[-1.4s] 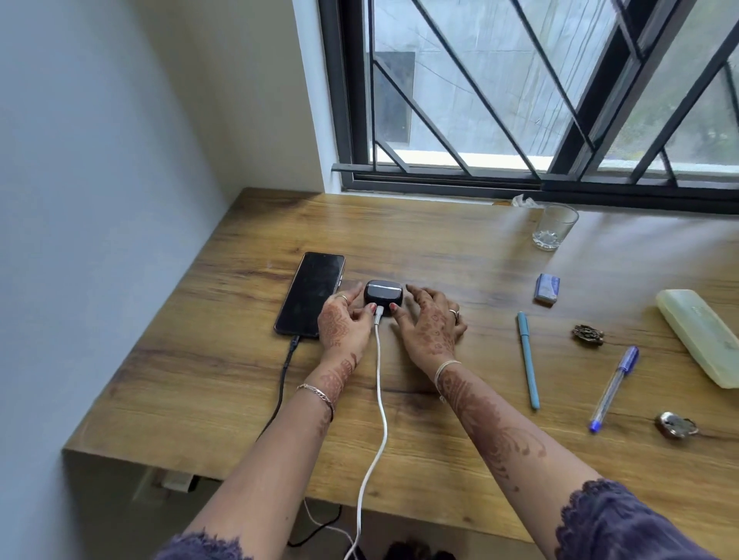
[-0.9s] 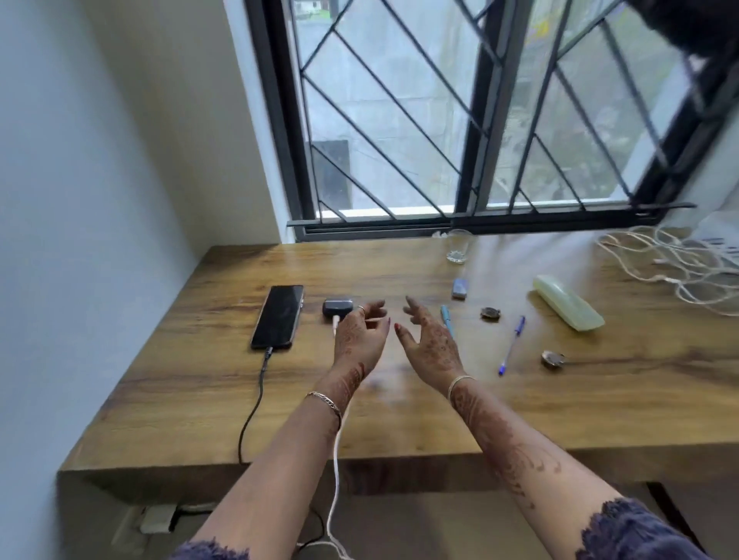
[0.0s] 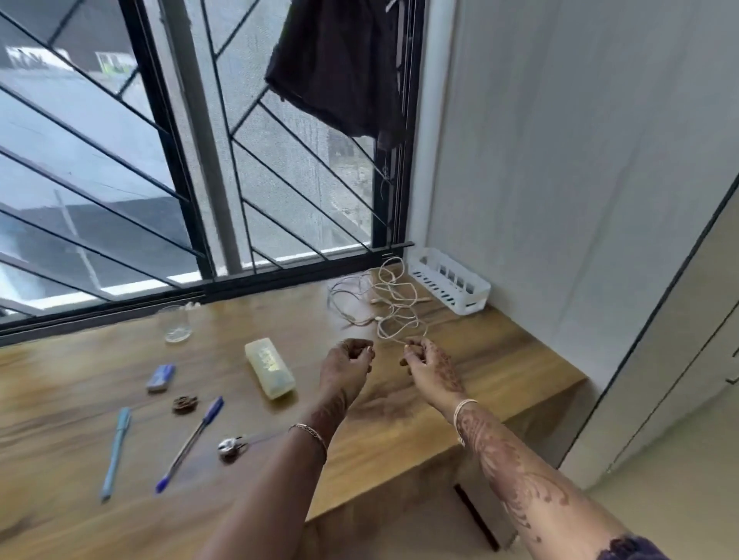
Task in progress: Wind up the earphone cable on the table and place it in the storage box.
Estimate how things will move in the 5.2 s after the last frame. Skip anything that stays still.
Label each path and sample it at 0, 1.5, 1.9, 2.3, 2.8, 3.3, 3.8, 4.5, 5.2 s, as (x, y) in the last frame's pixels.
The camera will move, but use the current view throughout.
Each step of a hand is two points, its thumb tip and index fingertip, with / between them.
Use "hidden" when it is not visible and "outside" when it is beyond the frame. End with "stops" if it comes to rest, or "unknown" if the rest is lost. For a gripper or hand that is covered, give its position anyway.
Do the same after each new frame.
thin white cable: (395, 309) (380, 242) (361, 233) (345, 268) (338, 270) (334, 279) (344, 266) (346, 268) (369, 277)
left hand: (368, 351)/(374, 349) (377, 253)/(377, 257) (367, 246)/(370, 251) (331, 247)/(340, 254) (335, 239)/(343, 252) (354, 249)/(359, 263) (348, 243)/(356, 258) (352, 266)/(356, 255) (362, 244)/(371, 259)
right hand: (405, 348)/(400, 346) (390, 206)/(412, 211) (392, 195)/(400, 205) (380, 236)/(388, 241) (381, 230)/(387, 242) (377, 237)/(371, 231) (363, 267)/(363, 260) (378, 268)/(367, 244) (379, 208)/(380, 216)

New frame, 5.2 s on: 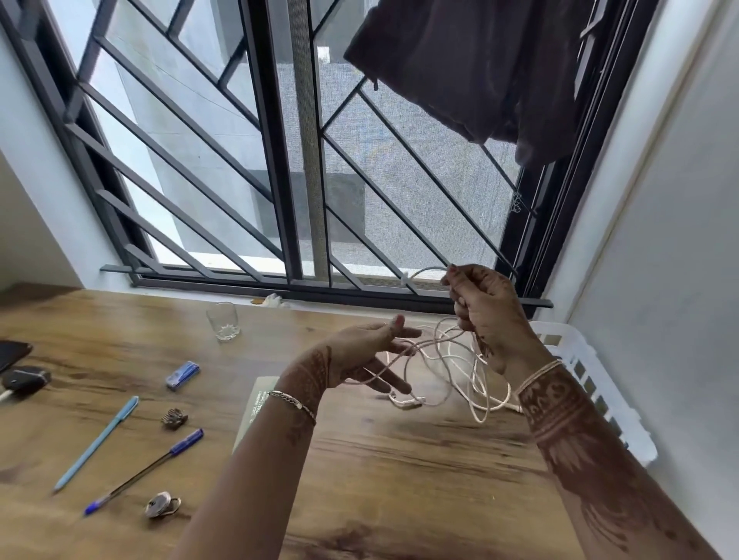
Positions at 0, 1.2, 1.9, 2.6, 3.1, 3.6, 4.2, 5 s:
thin white cable: (427, 352) (409, 340) (429, 337) (425, 318) (439, 347) (444, 324) (429, 308) (414, 309)
left hand: (405, 315)/(422, 336) (407, 269)/(422, 283) (417, 285)/(429, 310) (403, 245)/(430, 247) (409, 297)/(418, 316) (414, 288)/(420, 320) (399, 294)/(399, 302) (407, 288)/(408, 298)
right hand: (448, 269)/(443, 283) (408, 349)/(407, 374) (425, 286)/(431, 309) (407, 335)/(401, 339) (421, 317)/(425, 321) (432, 294)/(442, 298) (439, 288)/(420, 309) (411, 273)/(403, 276)

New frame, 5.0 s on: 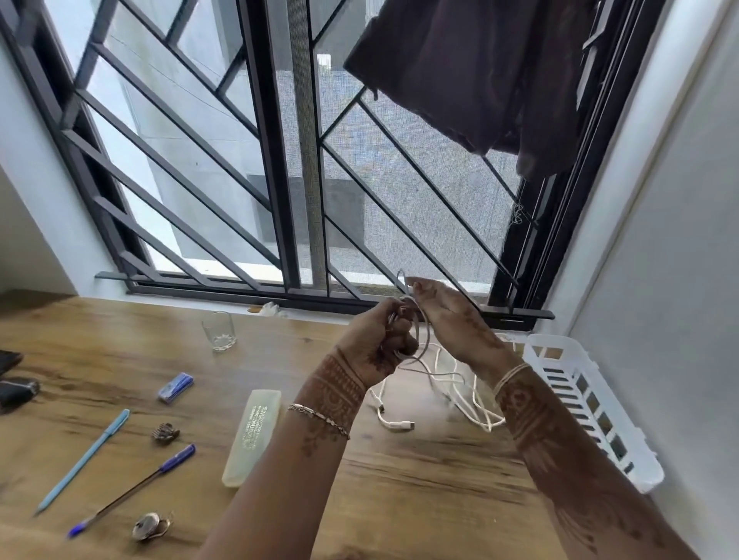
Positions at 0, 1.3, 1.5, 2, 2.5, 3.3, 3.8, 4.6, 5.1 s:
thin white cable: (413, 323) (395, 319) (407, 335) (406, 336) (399, 312) (405, 330) (390, 357) (405, 349) (390, 350)
left hand: (407, 302)/(407, 312) (385, 275)/(408, 278) (396, 310)/(416, 322) (400, 310)/(417, 341) (389, 287)/(413, 285) (389, 297)/(418, 331) (379, 309)/(394, 322) (402, 316)/(412, 357) (378, 318)/(378, 342)
right hand: (411, 287)/(402, 289) (417, 375)/(424, 389) (413, 328)/(423, 347) (415, 296)/(418, 313) (412, 336)/(406, 355) (419, 317)/(423, 335) (396, 368)/(391, 381) (401, 336)/(413, 335) (406, 350)/(400, 346)

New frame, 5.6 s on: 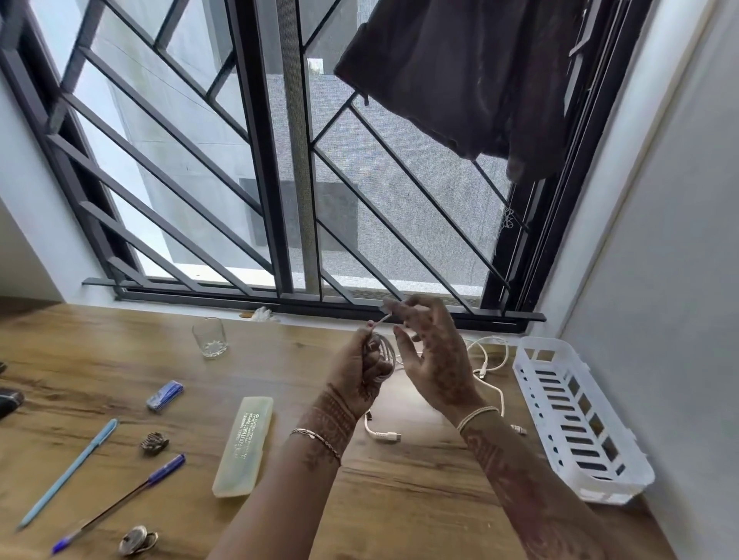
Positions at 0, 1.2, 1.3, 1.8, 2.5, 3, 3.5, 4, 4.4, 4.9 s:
thin white cable: (382, 346) (384, 343) (383, 343) (383, 343) (392, 350) (392, 350) (396, 356) (412, 362) (478, 373) (556, 357)
left hand: (373, 324)/(370, 345) (382, 320)/(409, 340) (381, 320)/(405, 347) (385, 321)/(397, 344) (395, 316)/(400, 332) (388, 315)/(390, 334) (389, 322)/(397, 341) (405, 345)/(404, 351) (467, 362)/(466, 364) (547, 353)/(539, 353)
right hand: (397, 331)/(388, 300) (390, 343)/(379, 333) (387, 342)/(379, 332) (389, 346)/(375, 328) (399, 336)/(407, 319) (400, 367)/(406, 340) (409, 337)/(414, 341) (432, 340)/(433, 345) (490, 366)/(490, 360) (566, 349)/(559, 340)

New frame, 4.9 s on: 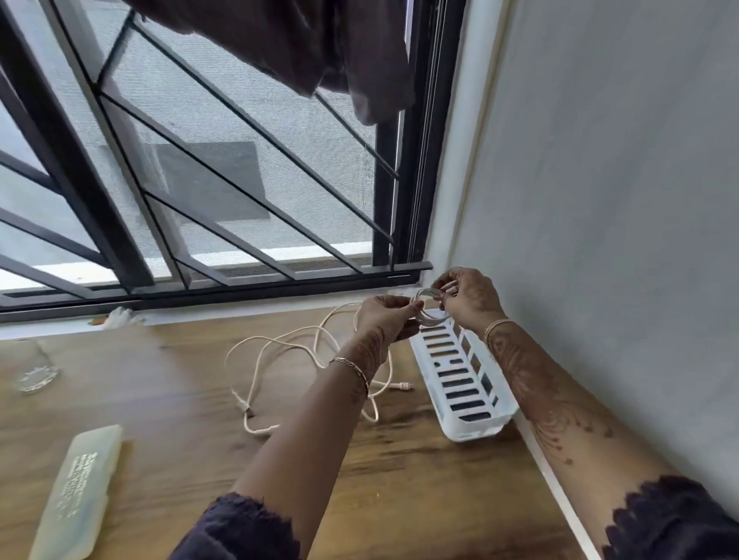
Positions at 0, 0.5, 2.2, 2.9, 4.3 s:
thin white cable: (430, 307) (427, 316) (422, 316) (437, 338) (435, 322)
left hand: (422, 304)/(417, 305) (417, 315)/(404, 314) (398, 318)/(401, 313) (280, 376)/(283, 368) (373, 352)/(378, 343)
right hand: (441, 296)/(434, 289) (440, 303)/(432, 300) (423, 295)/(417, 290) (321, 378)/(310, 364) (449, 326)/(436, 315)

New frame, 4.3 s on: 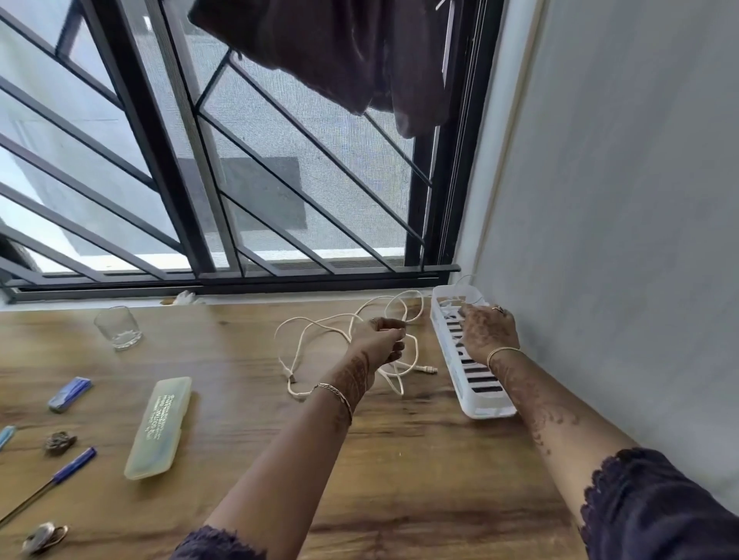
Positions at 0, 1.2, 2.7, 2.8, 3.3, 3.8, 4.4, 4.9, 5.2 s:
thin white cable: (458, 315) (355, 283) (331, 294) (328, 292) (335, 378) (355, 392) (321, 294) (321, 312) (309, 279)
left hand: (401, 334)/(405, 327) (336, 262)/(348, 269) (277, 279)/(290, 264) (270, 281)/(281, 265) (290, 280)/(302, 262) (315, 254)/(319, 267) (316, 266)/(336, 272) (308, 269)/(329, 275) (283, 235)/(295, 238)
right hand: (471, 319)/(460, 310) (387, 208)/(400, 237) (355, 282)/(341, 282) (370, 275)/(362, 278) (357, 361)/(347, 330) (326, 277)/(313, 277) (312, 276)/(325, 301) (308, 254)/(314, 267) (303, 265)/(303, 280)

